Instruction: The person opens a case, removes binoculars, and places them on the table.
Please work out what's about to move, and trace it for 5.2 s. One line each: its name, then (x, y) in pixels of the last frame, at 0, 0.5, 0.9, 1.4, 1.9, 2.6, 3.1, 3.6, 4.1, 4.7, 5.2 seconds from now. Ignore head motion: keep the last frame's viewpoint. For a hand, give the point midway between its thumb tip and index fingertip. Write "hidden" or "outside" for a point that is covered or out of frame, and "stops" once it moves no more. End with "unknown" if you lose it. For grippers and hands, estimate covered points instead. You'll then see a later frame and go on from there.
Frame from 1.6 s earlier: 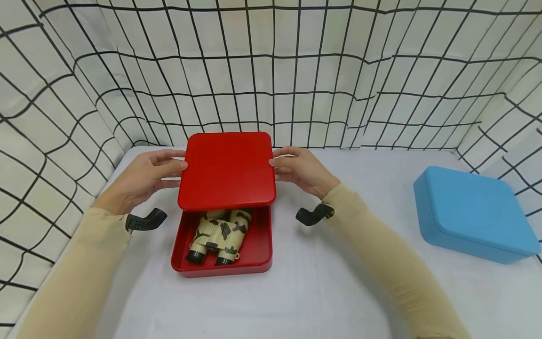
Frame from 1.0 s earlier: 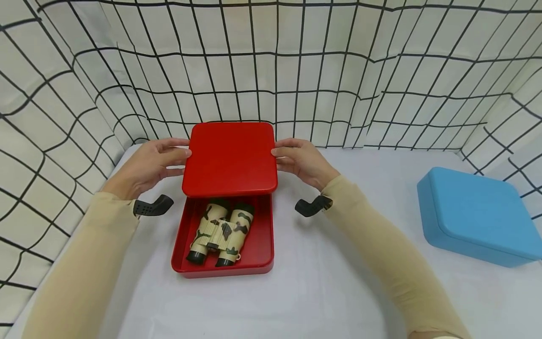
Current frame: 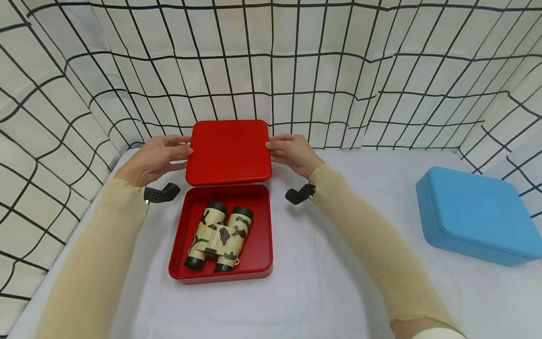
red case lid: (229, 151) (229, 151) (230, 155) (231, 161) (232, 166) (234, 171) stops
left hand: (185, 144) (186, 145) (187, 151) (189, 158) (191, 163) (194, 166) (194, 167) (194, 168) (183, 166) (180, 170) (181, 184)
right hand: (258, 141) (256, 144) (254, 147) (255, 153) (255, 161) (257, 167) (257, 169) stops

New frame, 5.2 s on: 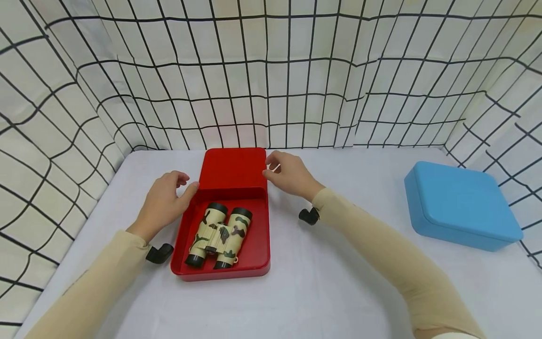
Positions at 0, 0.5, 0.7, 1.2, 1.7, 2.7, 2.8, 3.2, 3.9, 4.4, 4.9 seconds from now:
left hand: (183, 182) (185, 191) (182, 193) (178, 199) (176, 207) stops
right hand: (256, 169) (245, 178) (240, 185) (225, 207) (213, 223) (205, 229) (205, 230) (207, 234) (213, 237) stops

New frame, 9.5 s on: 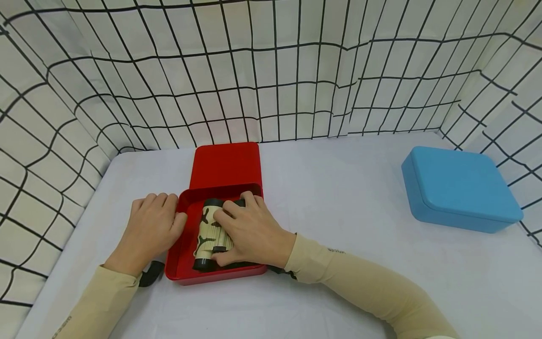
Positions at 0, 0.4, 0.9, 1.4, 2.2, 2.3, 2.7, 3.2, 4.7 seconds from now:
camouflage binoculars: (223, 234) (223, 232) (224, 229) (224, 227) (223, 224) (225, 223) (224, 220) (231, 217) (251, 212)
right hand: (208, 238) (208, 237) (209, 234) (210, 232) (208, 230) (209, 229) (209, 224) (216, 221) (235, 216)

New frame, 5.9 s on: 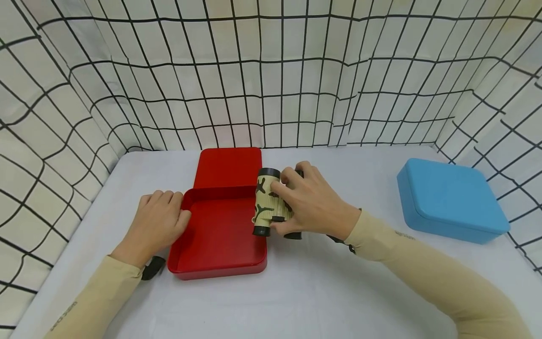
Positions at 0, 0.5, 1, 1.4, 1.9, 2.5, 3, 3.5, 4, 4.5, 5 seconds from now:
camouflage binoculars: (280, 202) (287, 203) (291, 208) (292, 211) (291, 216) (291, 220) (289, 222) stops
right hand: (265, 206) (273, 207) (277, 212) (278, 215) (278, 220) (278, 223) stops

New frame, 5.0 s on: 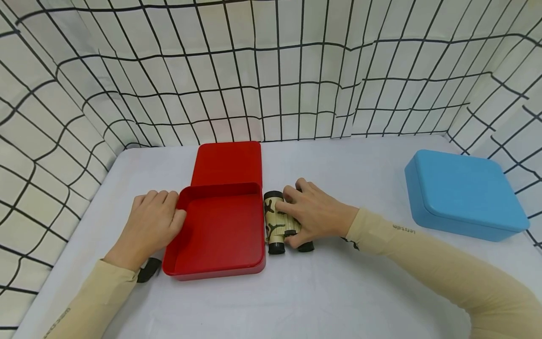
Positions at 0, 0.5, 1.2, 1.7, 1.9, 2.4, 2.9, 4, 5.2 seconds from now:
left hand: (164, 211) (165, 212) (166, 206) (167, 199) (173, 192) (182, 179) (215, 160) (304, 145) (349, 165)
right hand: (276, 224) (275, 224) (280, 222) (301, 209) (315, 203) (349, 189) (387, 176) (458, 167) (482, 182)

